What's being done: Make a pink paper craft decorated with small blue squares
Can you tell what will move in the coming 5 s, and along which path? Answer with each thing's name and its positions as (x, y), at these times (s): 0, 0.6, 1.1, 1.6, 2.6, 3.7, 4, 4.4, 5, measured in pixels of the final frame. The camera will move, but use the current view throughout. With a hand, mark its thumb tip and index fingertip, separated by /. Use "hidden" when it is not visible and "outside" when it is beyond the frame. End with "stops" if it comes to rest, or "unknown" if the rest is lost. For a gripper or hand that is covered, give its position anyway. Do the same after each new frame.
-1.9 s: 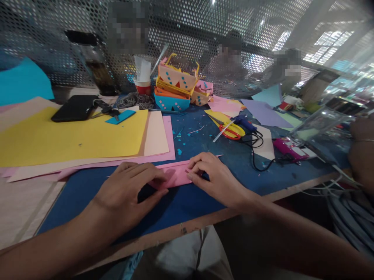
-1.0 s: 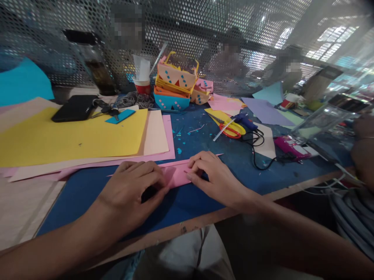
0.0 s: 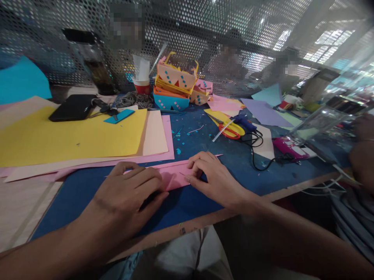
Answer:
left hand: (166, 189)/(163, 193) (167, 187)/(162, 192) (165, 188)/(164, 189) (162, 187)/(174, 184) (165, 190)/(174, 184) (165, 192)/(175, 186) (166, 192)/(175, 185) (166, 192)/(175, 183) (164, 192)/(177, 183)

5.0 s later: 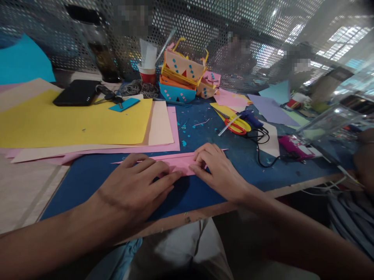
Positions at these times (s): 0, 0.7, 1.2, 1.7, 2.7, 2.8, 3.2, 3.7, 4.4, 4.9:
left hand: (170, 182)/(183, 174) (171, 182)/(181, 174) (172, 183)/(181, 175) (173, 186)/(181, 176) (171, 186)/(181, 177) (171, 187)/(182, 176) (169, 192)/(182, 182) (171, 190)/(185, 176) (159, 198)/(173, 186) (157, 196)/(172, 187)
right hand: (192, 165)/(200, 170) (191, 165)/(201, 171) (191, 165)/(200, 170) (191, 164)/(197, 169) (195, 169)/(195, 165) (197, 169)/(196, 166) (205, 170)/(200, 166) (206, 170)/(200, 167) (208, 171)/(200, 167) (199, 169)/(198, 167)

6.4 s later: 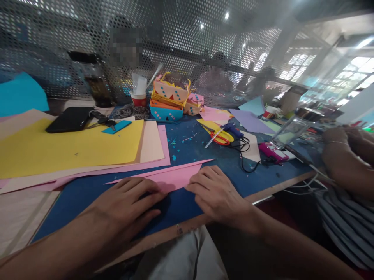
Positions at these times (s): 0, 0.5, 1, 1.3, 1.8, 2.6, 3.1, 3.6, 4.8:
folded pink paper: (169, 177) (170, 178) (170, 179) (170, 178) (169, 171) (167, 173) (156, 151) (159, 149) (154, 166)
left hand: (157, 205)/(169, 199) (155, 207)/(169, 197) (157, 203)/(165, 197) (156, 199)/(162, 198) (136, 167)/(146, 154) (146, 173)/(146, 175) (135, 156)/(132, 166) (138, 156)/(135, 165) (149, 174)/(140, 180)
right hand: (195, 190)/(188, 191) (199, 171)/(193, 168) (195, 164)/(194, 165) (196, 162)/(195, 164) (196, 160)/(195, 162) (193, 147)/(192, 146) (175, 142)/(180, 142) (165, 146)/(171, 150) (156, 159)/(166, 159)

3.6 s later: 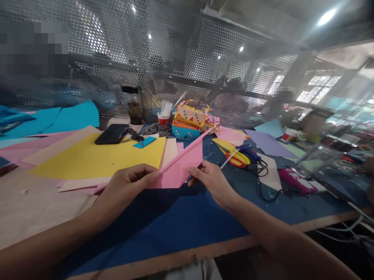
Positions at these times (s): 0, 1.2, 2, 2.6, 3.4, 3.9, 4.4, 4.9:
folded pink paper: (181, 167) (175, 182) (175, 181) (174, 184) (174, 184) (174, 185) (175, 184) (175, 182)
left hand: (164, 173)/(159, 179) (171, 190)/(162, 195) (172, 190)/(163, 190) (170, 191)/(162, 193) (169, 196)/(162, 194) (169, 198)/(163, 194) (171, 195)/(162, 194) (172, 194)/(160, 197)
right hand: (186, 166)/(190, 168) (180, 177)/(186, 178) (178, 179)/(184, 175) (178, 179)/(183, 173) (178, 181)/(183, 175) (177, 182)/(184, 176) (177, 180)/(186, 175) (178, 180)/(186, 174)

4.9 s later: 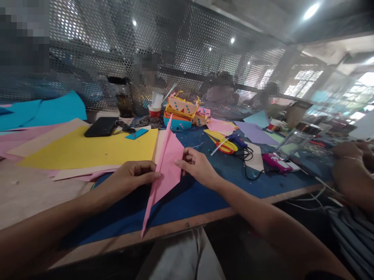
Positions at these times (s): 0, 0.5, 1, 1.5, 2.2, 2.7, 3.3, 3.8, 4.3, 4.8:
folded pink paper: (168, 166) (162, 158) (159, 159) (156, 157) (158, 157) (158, 157) (159, 156) (159, 156) (155, 151) (150, 145)
blue marker pen: hidden hidden hidden hidden (187, 137) hidden hidden (206, 145) (204, 146) (189, 153)
small translucent pen cap: hidden hidden hidden hidden (182, 134) (184, 138) (187, 143) stops
left hand: (165, 176)/(154, 181) (159, 166)/(152, 174) (160, 165)/(150, 173) (158, 160)/(150, 171) (158, 163)/(151, 172) (157, 162)/(150, 172) (158, 162)/(151, 171) (158, 164)/(152, 171) (155, 158)/(148, 166) (156, 157)/(151, 163)
right hand: (170, 163)/(178, 159) (178, 152)/(178, 156) (176, 131)/(174, 129) (183, 129)/(180, 126) (190, 138)/(183, 135) (186, 140)/(182, 138) (199, 138)/(194, 123) (199, 143)/(200, 143) (205, 138)/(199, 134) (171, 160)/(183, 146)

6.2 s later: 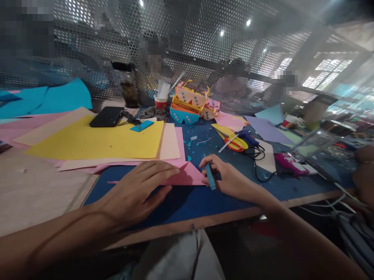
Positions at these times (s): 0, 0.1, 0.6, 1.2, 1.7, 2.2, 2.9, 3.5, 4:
blue marker pen: (210, 175) (211, 176) (213, 175) (217, 197) (239, 187) (221, 187) (238, 187) (233, 185) (231, 187)
left hand: (168, 183)/(179, 174) (168, 184)/(180, 175) (169, 186)/(181, 180) (176, 200)/(187, 186) (177, 202)/(189, 188) stops
right hand: (203, 180)/(200, 169) (204, 181)/(201, 170) (205, 178)/(204, 169) (205, 193)/(204, 189) (226, 182)/(214, 181) (208, 186)/(204, 181) (219, 178)/(211, 177) (214, 175)/(211, 181) (212, 178)/(211, 184)

